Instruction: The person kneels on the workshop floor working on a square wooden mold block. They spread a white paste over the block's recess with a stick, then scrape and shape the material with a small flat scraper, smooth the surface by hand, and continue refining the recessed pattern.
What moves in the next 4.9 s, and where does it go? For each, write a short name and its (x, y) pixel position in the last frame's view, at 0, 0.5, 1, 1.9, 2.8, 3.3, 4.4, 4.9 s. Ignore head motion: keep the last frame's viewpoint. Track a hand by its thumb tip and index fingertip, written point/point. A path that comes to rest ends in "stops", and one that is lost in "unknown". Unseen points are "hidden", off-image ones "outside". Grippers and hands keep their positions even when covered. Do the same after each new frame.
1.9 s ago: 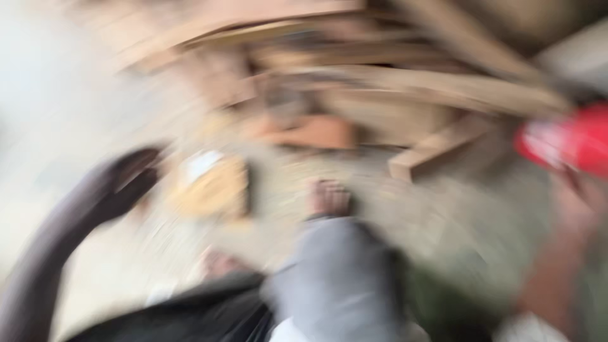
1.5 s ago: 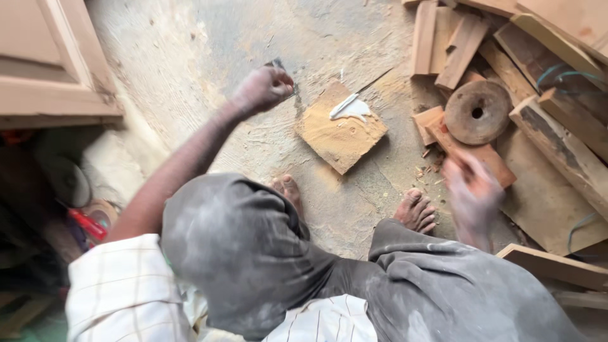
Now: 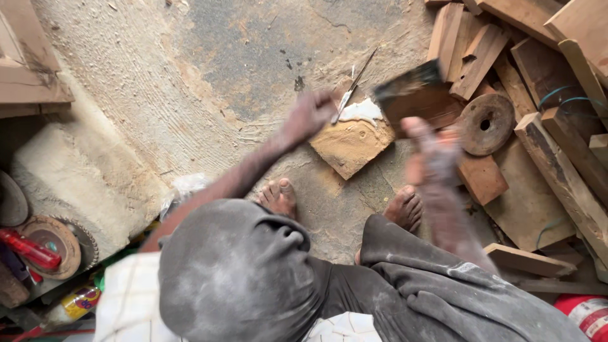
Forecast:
flat rusty metal scraper: (418, 99) (401, 134) (357, 137) (370, 112) (353, 129) (350, 131) (379, 111) (390, 127)
thin stick-like blade: (353, 85) (347, 87) (313, 154) (325, 144) (324, 141) (325, 142) (325, 140) (332, 106)
left hand: (336, 104)/(344, 102) (360, 70)/(356, 77) (305, 138)/(310, 145) (320, 127)/(324, 136) (317, 128)/(322, 135) (318, 128)/(322, 134) (318, 125)/(323, 134) (325, 86)/(334, 92)
right hand: (411, 120)/(427, 118) (405, 136)/(406, 128) (365, 144)/(356, 125) (375, 119)/(366, 109) (370, 135)/(359, 124) (363, 137)/(359, 126) (386, 127)/(374, 119) (397, 134)/(393, 127)

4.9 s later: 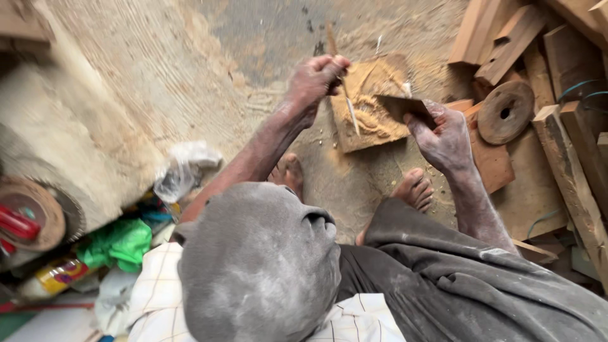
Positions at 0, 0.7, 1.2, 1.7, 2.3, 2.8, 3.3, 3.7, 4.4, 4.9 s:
flat rusty metal scraper: (406, 109) (382, 135) (387, 97) (401, 87) (402, 120) (402, 151) (381, 161) (420, 144) (439, 146) (416, 142)
thin stick-like blade: (343, 82) (359, 54) (327, 94) (328, 104) (339, 99) (339, 109) (335, 111) (304, 132) (315, 158) (329, 158)
square wooden board with putty: (371, 105) (371, 105) (371, 105) (371, 109) (370, 116) (369, 127) (367, 126) (354, 130) (362, 131) (369, 128)
left hand: (342, 58)/(349, 67) (359, 31)/(366, 42) (329, 70)/(331, 82) (332, 79)/(331, 94) (345, 83)/(340, 95) (347, 95)/(340, 106) (341, 96)/(338, 108) (308, 126)/(307, 136) (320, 144)/(320, 152) (332, 145)/(334, 154)
right hand: (412, 118)/(409, 110) (405, 142)/(384, 130) (390, 111)/(384, 106) (408, 85)/(390, 86) (419, 125)/(404, 114) (416, 161)/(409, 154) (390, 172)/(385, 152) (418, 149)/(421, 149) (436, 149)/(436, 149) (410, 161)/(412, 159)

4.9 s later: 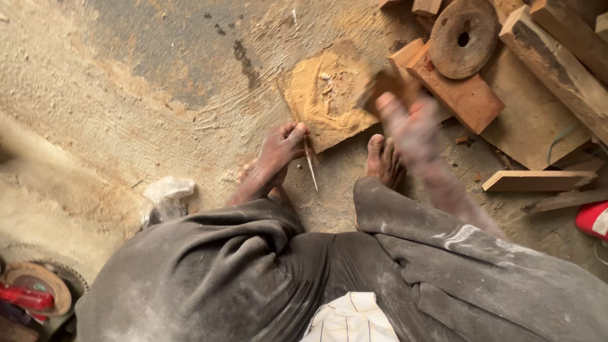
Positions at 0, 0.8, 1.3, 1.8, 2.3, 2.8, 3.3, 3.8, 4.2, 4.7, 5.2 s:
flat rusty metal scraper: (388, 93) (368, 113) (365, 78) (352, 82) (352, 126) (370, 80) (349, 87) (365, 64) (352, 75) (352, 112) (349, 85)
thin stick-like blade: (303, 141) (307, 119) (309, 114) (311, 116) (313, 113) stops
left hand: (302, 127)/(307, 135) (308, 105)/(304, 112) (312, 102)/(309, 106) (313, 102)/(309, 107) (315, 100)/(310, 103) (316, 99)/(311, 105) stops
right hand: (386, 116)/(391, 113) (383, 109)/(369, 99) (378, 80)/(372, 79) (370, 91)/(360, 86) (361, 112)/(356, 102) (385, 82)/(358, 75) (370, 90)/(354, 74) (388, 71)/(372, 64) (368, 76)/(352, 77) (366, 95)/(357, 82) (365, 77)/(361, 75)

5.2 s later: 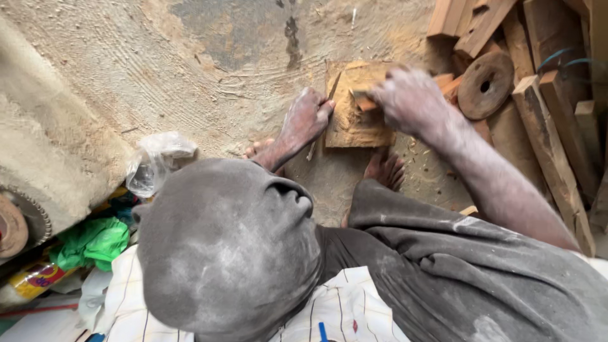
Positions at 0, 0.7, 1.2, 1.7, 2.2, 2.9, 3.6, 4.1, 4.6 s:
flat rusty metal scraper: (365, 100) (397, 113) (375, 103) (368, 123) (387, 99) (381, 106) (377, 101) (378, 108) (403, 74)
right hand: (382, 97)/(378, 95) (402, 122)/(380, 115) (387, 105)/(385, 103) (384, 115)/(374, 103) (383, 105)/(374, 96) (384, 107)/(373, 98) (389, 107)/(370, 96) (381, 110)/(374, 91) (409, 88)/(400, 78)

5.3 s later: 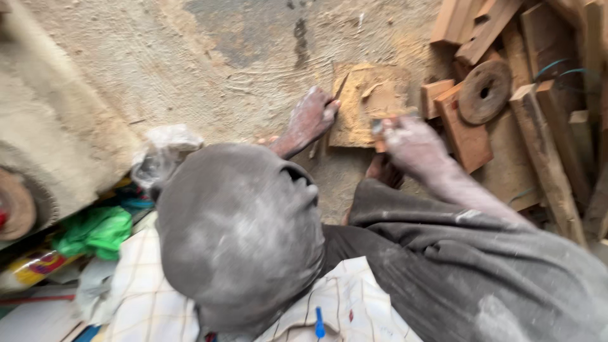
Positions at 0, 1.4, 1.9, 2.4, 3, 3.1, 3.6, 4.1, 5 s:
flat rusty metal scraper: (380, 135) (408, 121) (418, 109) (418, 109) (418, 109) (418, 109) (418, 109) (418, 109) (402, 108)
thin stick-like blade: (329, 115) (324, 105) (313, 59) (312, 57) (328, 49) (325, 55) (302, 57) (323, 51) (347, 49)
left hand: (340, 101)/(333, 103) (323, 79)/(325, 88) (310, 48)/(318, 36) (313, 28)/(317, 36) (336, 33)/(327, 54) (328, 40)/(312, 63) (304, 41)/(303, 51) (322, 37)/(327, 45) (350, 31)/(357, 40)
right hand: (390, 132)/(385, 118) (413, 119)/(430, 95) outside outside (414, 84)/(399, 80) (445, 67)/(425, 56) outside (467, 40)/(454, 35) (411, 116)/(412, 72)

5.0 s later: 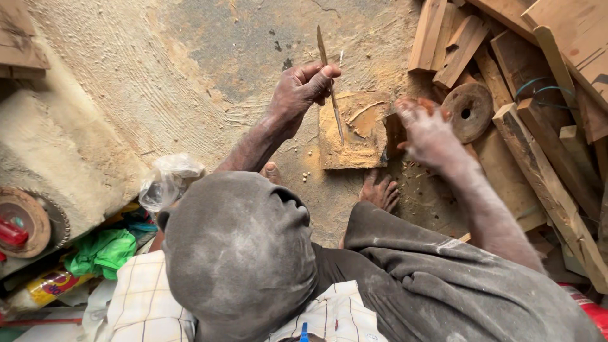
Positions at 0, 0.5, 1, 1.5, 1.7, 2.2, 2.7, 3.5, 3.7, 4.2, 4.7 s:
flat rusty metal scraper: (393, 135) (392, 149) (399, 105) (376, 132) (379, 137) (386, 118) (369, 133) (350, 121) (365, 142) (370, 154) (385, 135)
thin stick-like blade: (331, 85) (317, 101) (321, 120) (326, 115) stops
left hand: (331, 71)/(339, 77) (316, 80)/(317, 84) (329, 93)/(329, 98) (331, 94)/(334, 97) (331, 93)/(334, 97) (332, 95)/(334, 96) (328, 95)/(331, 101) stops
right hand: (402, 141)/(398, 101) (400, 147)/(397, 123) (397, 103)/(397, 97) (388, 136)/(375, 123) (380, 144)/(374, 136) (390, 123)/(384, 119) (375, 133)/(373, 133) (364, 123)/(356, 116) (374, 149)/(364, 139) (381, 149)/(374, 138) (387, 141)/(377, 136)

